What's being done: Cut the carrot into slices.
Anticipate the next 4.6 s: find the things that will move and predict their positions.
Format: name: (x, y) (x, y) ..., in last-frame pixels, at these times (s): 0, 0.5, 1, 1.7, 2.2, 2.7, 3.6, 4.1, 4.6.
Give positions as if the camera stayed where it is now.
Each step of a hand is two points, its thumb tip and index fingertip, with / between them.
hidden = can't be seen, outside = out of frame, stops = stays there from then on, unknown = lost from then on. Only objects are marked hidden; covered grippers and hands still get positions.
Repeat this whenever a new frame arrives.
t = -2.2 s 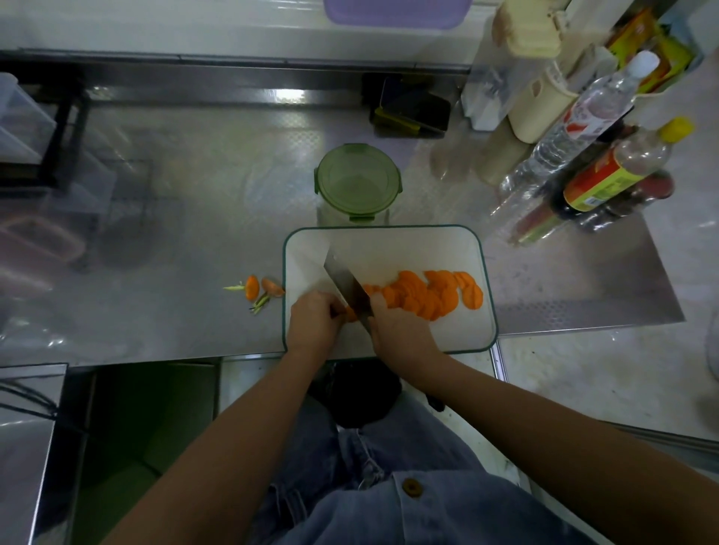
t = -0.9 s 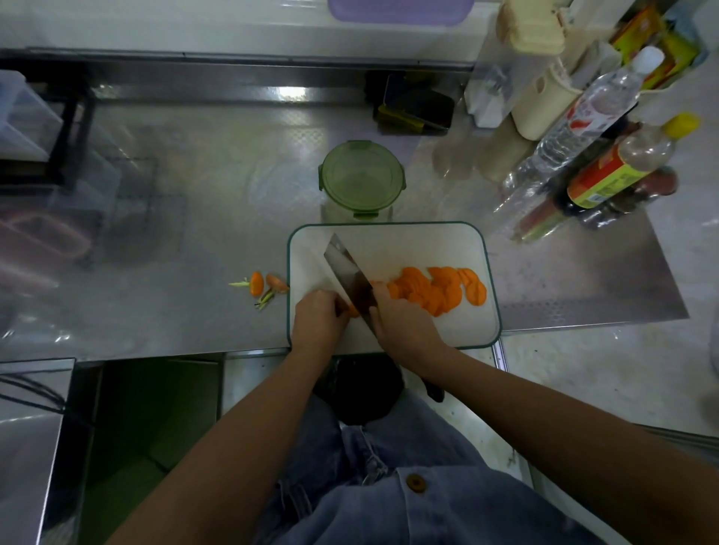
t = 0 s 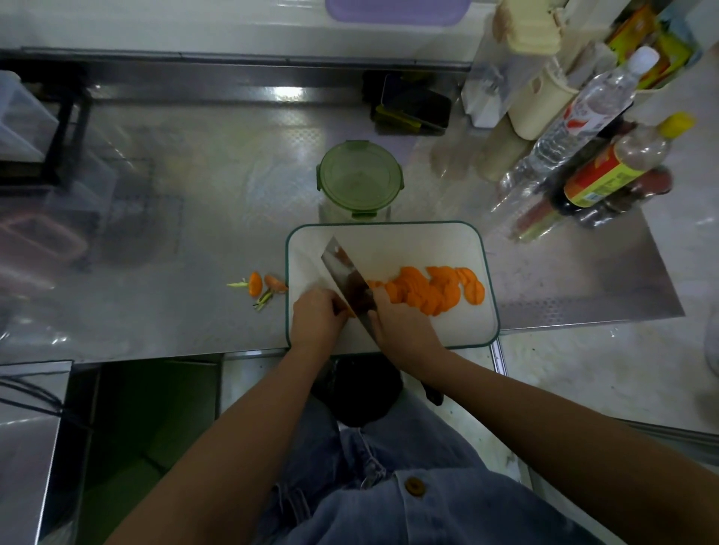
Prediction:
cleaver with black handle: (352, 283) (348, 281) (419, 275) (467, 273) (378, 265) (413, 265) (394, 271) (383, 282) (327, 273)
pile of carrot slices: (429, 290) (429, 290) (429, 290) (433, 290) (370, 293) (350, 291) (344, 274) (364, 271) (364, 271)
left hand: (345, 306)/(345, 307) (346, 305)/(343, 311) (370, 309)/(360, 296) (412, 316)/(424, 287) (359, 307)/(354, 274) (389, 331)/(385, 285) (357, 296)/(357, 271) (365, 249)/(376, 276) (312, 265)/(322, 291)
right hand: (370, 307)/(372, 288) (364, 306)/(370, 290) (429, 291)/(429, 282) (474, 307)/(477, 285) (384, 302)/(385, 268) (425, 296)/(428, 278) (407, 297)/(408, 281) (395, 304)/(387, 282) (356, 286)/(341, 269)

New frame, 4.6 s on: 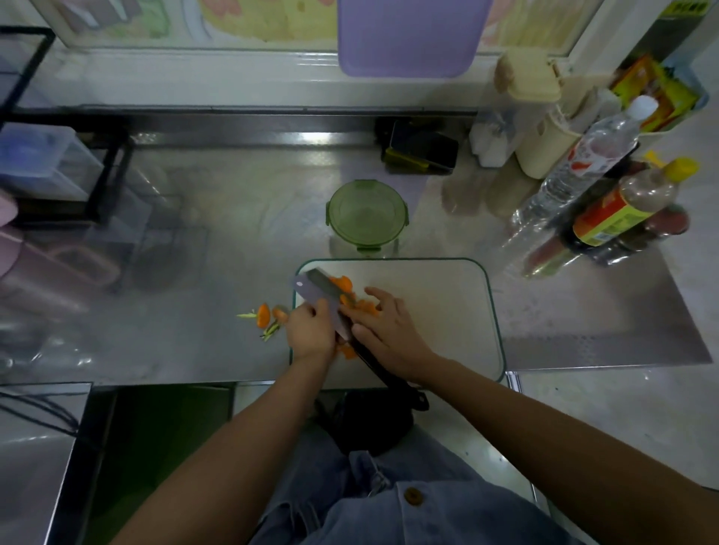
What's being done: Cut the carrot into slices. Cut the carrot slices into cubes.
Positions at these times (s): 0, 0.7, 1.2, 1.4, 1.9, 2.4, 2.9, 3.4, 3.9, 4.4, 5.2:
cleaver with black handle: (330, 308) (345, 309) (422, 293) (417, 292) (446, 299) (446, 310) (443, 308) (437, 315) (430, 314) (444, 308) (418, 331)
pile of carrot slices: (347, 315) (347, 315) (350, 313) (350, 314) (324, 316) stops
small stack of carrot slices: hidden hidden hidden hidden (395, 304) (446, 320) (452, 326) (446, 328) (447, 328) (450, 319) (450, 319)
left hand: (317, 299)/(324, 325) (319, 290)/(319, 317) (335, 307)/(333, 306) (350, 335)/(350, 315) (393, 311)/(384, 308) (426, 316)/(416, 321) (427, 327)/(420, 330) (430, 325)/(421, 325) (424, 325)/(419, 330) (427, 323)/(416, 321) (391, 296)/(392, 317)
right hand: (356, 322)/(344, 304) (354, 325)/(357, 299) (438, 319)/(436, 330) (435, 320)/(432, 328) (458, 323)/(457, 336) (463, 341)/(470, 347) (456, 340)/(460, 334) (454, 352)/(455, 337) (446, 351)/(447, 333) (461, 340)/(462, 327) (433, 313)/(442, 303)

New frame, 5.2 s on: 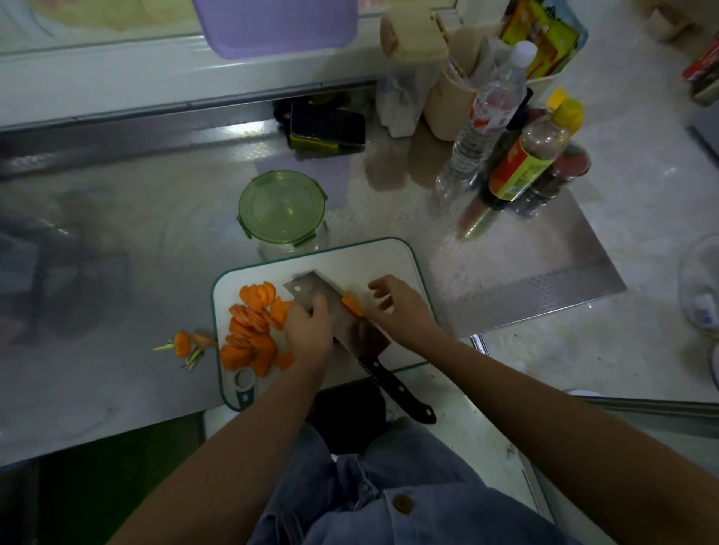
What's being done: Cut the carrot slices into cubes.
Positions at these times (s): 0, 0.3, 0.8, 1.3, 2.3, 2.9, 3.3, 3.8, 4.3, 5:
cleaver with black handle: (348, 324) (336, 327) (330, 320) (368, 284) (391, 279) (376, 283) (377, 277) (374, 273) (371, 283) (371, 281)
small stack of carrot slices: (353, 306) (358, 315) (368, 316) (368, 316) (370, 309) stops
left hand: (314, 294)/(318, 316) (302, 300)/(302, 325) (298, 294)/(297, 318) (347, 265)/(354, 275) (365, 317)/(363, 300) (368, 309)/(366, 305) (358, 313)/(363, 308) (368, 310)/(367, 308) (358, 311)/(366, 304) (353, 307)/(360, 305)
right hand: (358, 303)/(369, 289) (357, 290)/(365, 294) (376, 286)/(376, 285) (391, 315)/(389, 298) (408, 310)/(413, 303) (395, 317)/(397, 307) (395, 308)/(397, 298) (388, 308)/(392, 301) stops

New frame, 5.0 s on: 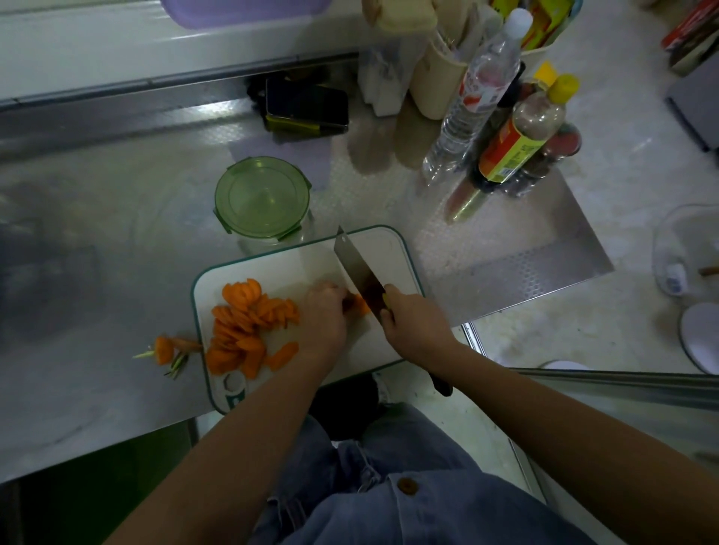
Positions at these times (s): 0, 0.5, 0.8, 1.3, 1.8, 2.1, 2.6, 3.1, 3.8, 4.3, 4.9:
cleaver with black handle: (362, 274) (359, 275) (356, 278) (363, 273) (354, 282) (360, 271) (354, 283) (352, 282) (356, 279) (351, 286) (352, 273)
small stack of carrot slices: (357, 303) (358, 305) (356, 307) (357, 309) (354, 310) (356, 313) (353, 314) (354, 314) (356, 318) (355, 318) (351, 314)
left hand: (344, 302)/(350, 298) (355, 299)/(353, 299) (360, 303)/(356, 302) (355, 310)/(353, 301) (356, 307)/(354, 303) (357, 308)/(354, 302) (355, 308)/(352, 303) stops
right hand: (382, 305)/(385, 298) (375, 314)/(381, 304) (377, 314)/(379, 300) (380, 307)/(386, 297) (374, 318)/(375, 294) (374, 306)/(380, 290) (374, 319)/(375, 296) (370, 319)/(371, 288) (371, 317)/(375, 291) (370, 317)/(372, 286) (365, 309)/(373, 287)

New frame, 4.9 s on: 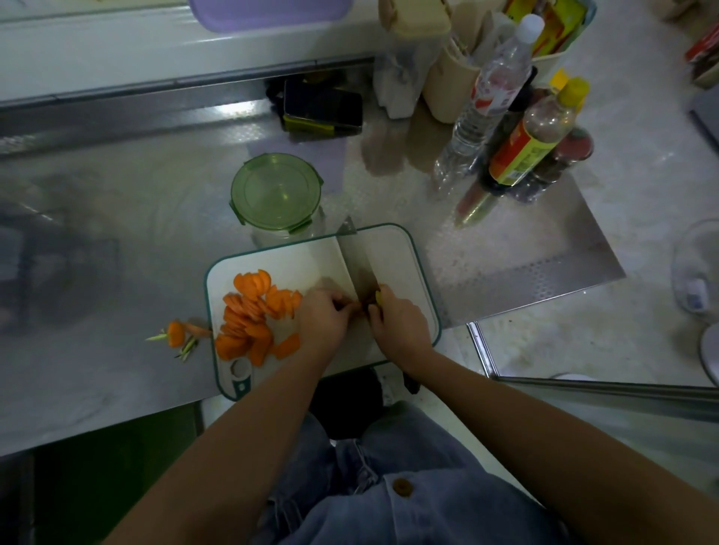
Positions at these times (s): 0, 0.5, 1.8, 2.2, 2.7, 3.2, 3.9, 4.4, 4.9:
cleaver with black handle: (359, 267) (354, 279) (389, 265) (372, 275) (354, 287) (342, 281) (344, 278) (364, 286) (361, 288)
pile of carrot slices: (252, 316) (252, 316) (252, 316) (252, 316) (257, 314) (267, 315) (275, 315) (257, 316) (257, 316)
small stack of carrot slices: (357, 308) (352, 309) hidden (393, 275) stops
left hand: (356, 302)/(352, 301) (349, 305)/(352, 301) (333, 301)/(338, 300) (312, 325)/(299, 324) (243, 331)/(221, 304) (230, 301)/(243, 290) (259, 281)/(261, 278) (336, 308)/(328, 321) (345, 308)/(333, 304)
right hand: (371, 303)/(379, 282) (370, 312)/(377, 277) (399, 290)/(403, 285) (373, 298)/(381, 300) (356, 309)/(364, 322) (347, 307)/(352, 310) (350, 306)/(354, 309) (377, 318)/(382, 298) (375, 319)/(381, 303)

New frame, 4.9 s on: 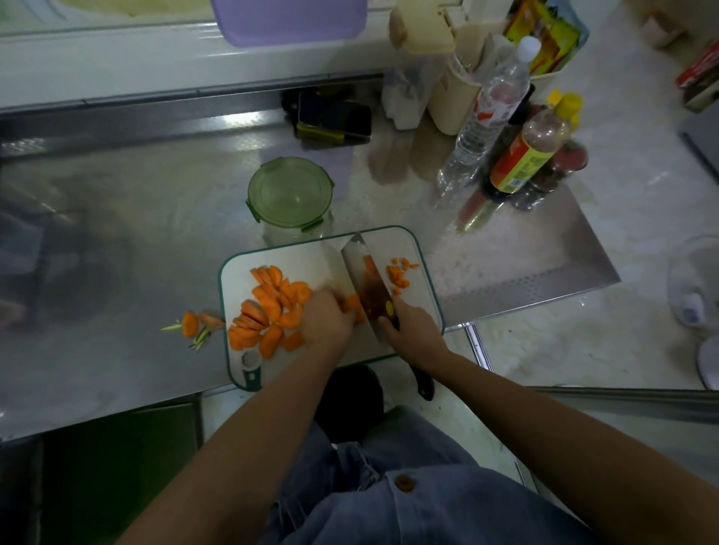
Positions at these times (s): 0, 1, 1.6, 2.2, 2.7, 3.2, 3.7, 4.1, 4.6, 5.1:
cleaver with black handle: (368, 284) (388, 274) (367, 284) (362, 277) (362, 285) (357, 281) (399, 260) (381, 277) (369, 281) (368, 273)
small stack of carrot slices: (353, 308) (363, 303) (367, 307) (367, 308) (364, 311) (363, 310) (368, 306) (365, 305) stops
left hand: (353, 303)/(341, 301) (363, 298)/(353, 297) (367, 301)/(360, 306) (362, 306)/(359, 314) (364, 304)/(358, 305) (360, 303)/(354, 308) (356, 317)/(373, 287) (364, 305)/(357, 293) (351, 312)/(355, 304) (350, 311)/(353, 303)
right hand: (381, 314)/(387, 299) (402, 299)/(406, 282) (389, 308)/(389, 286) (383, 309)/(388, 303) (384, 316)/(388, 308) (380, 312)/(385, 305) (408, 293)/(415, 297) (396, 302)/(397, 294) (390, 310)/(394, 307) (387, 303)/(392, 299)

